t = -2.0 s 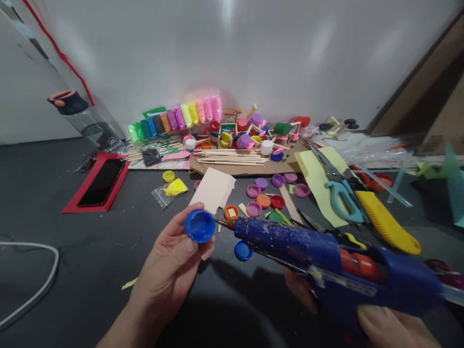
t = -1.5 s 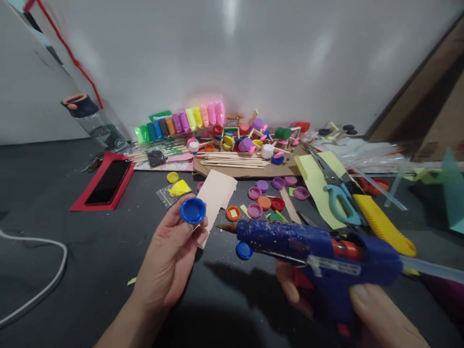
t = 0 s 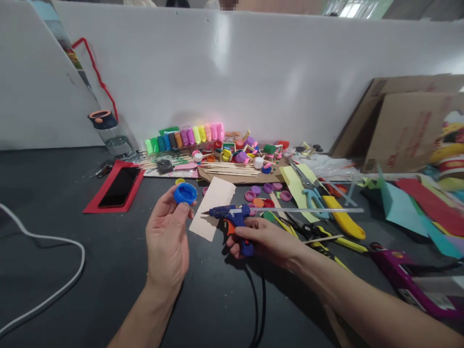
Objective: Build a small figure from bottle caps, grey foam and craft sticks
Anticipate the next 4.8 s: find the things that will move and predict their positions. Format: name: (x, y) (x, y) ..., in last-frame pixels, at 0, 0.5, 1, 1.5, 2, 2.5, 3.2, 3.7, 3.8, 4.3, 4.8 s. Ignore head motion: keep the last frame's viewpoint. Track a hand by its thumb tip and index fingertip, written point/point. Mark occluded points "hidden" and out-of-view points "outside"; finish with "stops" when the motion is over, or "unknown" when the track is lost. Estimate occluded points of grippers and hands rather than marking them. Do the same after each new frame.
blue hot glue gun: (233, 217) (176, 225) (172, 231) stops
blue bottle cap: (185, 194) (242, 237) (238, 230) (239, 225) (252, 238) (256, 244) stops
blue bottle cap: hidden hidden hidden (251, 239) (269, 238) (271, 245) stops
left hand: (185, 197)/(179, 185) (244, 247)/(241, 218) (240, 239)/(235, 213) (241, 230)/(237, 213) (254, 242)/(249, 226) (259, 251)/(254, 233) (260, 256)/(258, 233) stops
right hand: (233, 229)/(233, 232) (233, 222)/(234, 211) (223, 226)/(224, 227) (252, 246)/(250, 236) (262, 248)/(260, 223) (268, 257)/(270, 238) (266, 258)/(270, 238) stops

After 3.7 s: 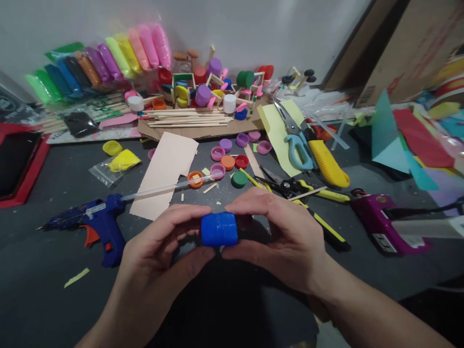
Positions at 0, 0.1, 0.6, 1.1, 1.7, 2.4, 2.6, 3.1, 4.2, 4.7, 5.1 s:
blue bottle cap: (210, 230) (210, 230) (210, 229) (209, 227) (206, 225) (206, 226) (206, 225) (205, 228) (205, 228) (204, 224) (202, 223)
blue bottle cap: (228, 228) (229, 228) (229, 228) (227, 227) (224, 224) (224, 225) (224, 223) (224, 224) (222, 223) (220, 222) (219, 221)
left hand: (213, 246)/(211, 212) (213, 245)/(211, 211) (213, 242)/(212, 209) (211, 242)/(210, 208) (209, 230)/(210, 210) (210, 229)/(210, 211) (208, 225)/(212, 211) (200, 216)/(210, 212) (201, 219)/(206, 216) (210, 236)/(202, 214) (207, 228)/(204, 217)
right hand: (217, 256)/(227, 219) (217, 254)/(227, 218) (216, 254)/(226, 218) (215, 256)/(223, 218) (217, 241)/(220, 212) (217, 243)/(220, 215) (216, 239)/(220, 214) (220, 236)/(219, 213) (217, 231)/(219, 214) (221, 226)/(218, 211) (219, 229)/(215, 211)

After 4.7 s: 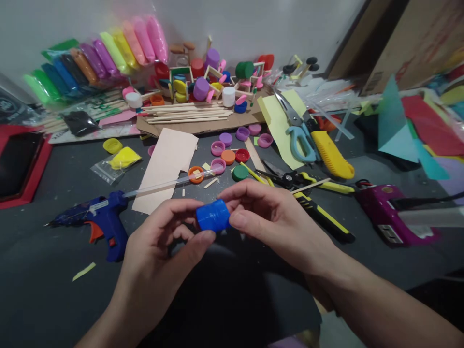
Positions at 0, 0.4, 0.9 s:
blue bottle cap: (205, 217) (203, 217) (197, 208)
blue bottle cap: (221, 215) (220, 214) (213, 204)
left hand: (211, 229)/(202, 208) (208, 221)/(205, 210) (203, 219)/(194, 198)
right hand: (221, 218)/(219, 204) (219, 221)/(215, 204) (235, 197)/(227, 183)

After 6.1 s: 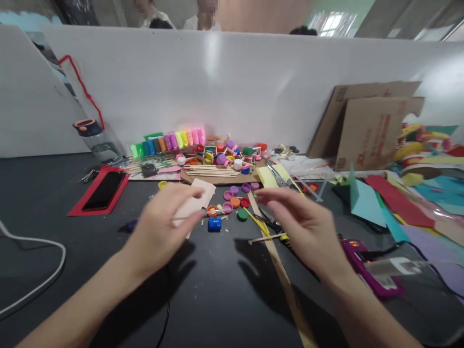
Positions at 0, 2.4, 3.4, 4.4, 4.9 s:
purple bottle cap: (246, 189) (246, 189) (249, 187) (290, 193) (294, 192)
left hand: (207, 215)/(210, 202) (226, 183)/(226, 177) (246, 187)/(247, 190) (239, 187)/(237, 186) (242, 193)/(238, 188)
right hand: (261, 203)/(251, 200) (258, 209)/(253, 206) (244, 221)/(243, 211) (281, 196)/(283, 185) (281, 194)/(280, 189)

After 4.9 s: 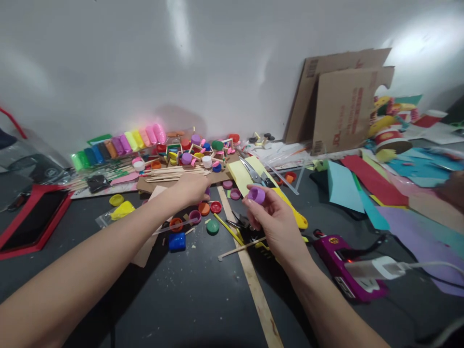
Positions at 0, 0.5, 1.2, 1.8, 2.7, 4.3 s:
purple bottle cap: (257, 195) (231, 216) (200, 258) (195, 263) (201, 280) hidden
purple bottle cap: hidden (217, 211) (189, 260) (188, 266) (189, 288) (105, 248)
left hand: (211, 195)/(207, 190) (220, 212)/(222, 200) (195, 266)/(194, 245) (194, 260)/(198, 254) (201, 270)/(209, 283) (99, 223)/(125, 233)
right hand: (243, 199)/(246, 190) (220, 223)/(221, 207) (193, 277)/(191, 249) (192, 271)/(183, 243) (181, 309)/(189, 278) outside

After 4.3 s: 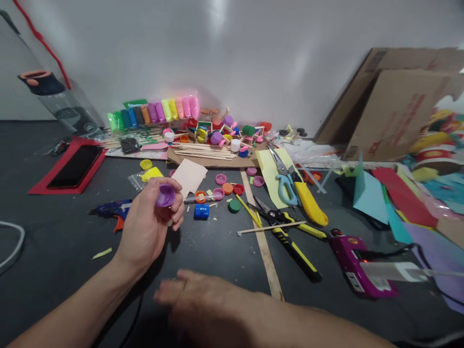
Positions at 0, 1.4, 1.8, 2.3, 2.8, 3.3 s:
purple bottle cap: (165, 196) (156, 193) (176, 202) (189, 209) (189, 214) (163, 196)
left hand: (160, 174)/(179, 188) (160, 172)/(169, 179) (203, 213)/(202, 194) (211, 222)/(205, 207) (201, 222)/(206, 206) (184, 186)/(185, 189)
right hand: (183, 321)/(166, 316) (207, 220)/(206, 212) (201, 217)/(198, 205) (204, 206)/(199, 205) (205, 211)/(201, 202) (199, 237)/(203, 239)

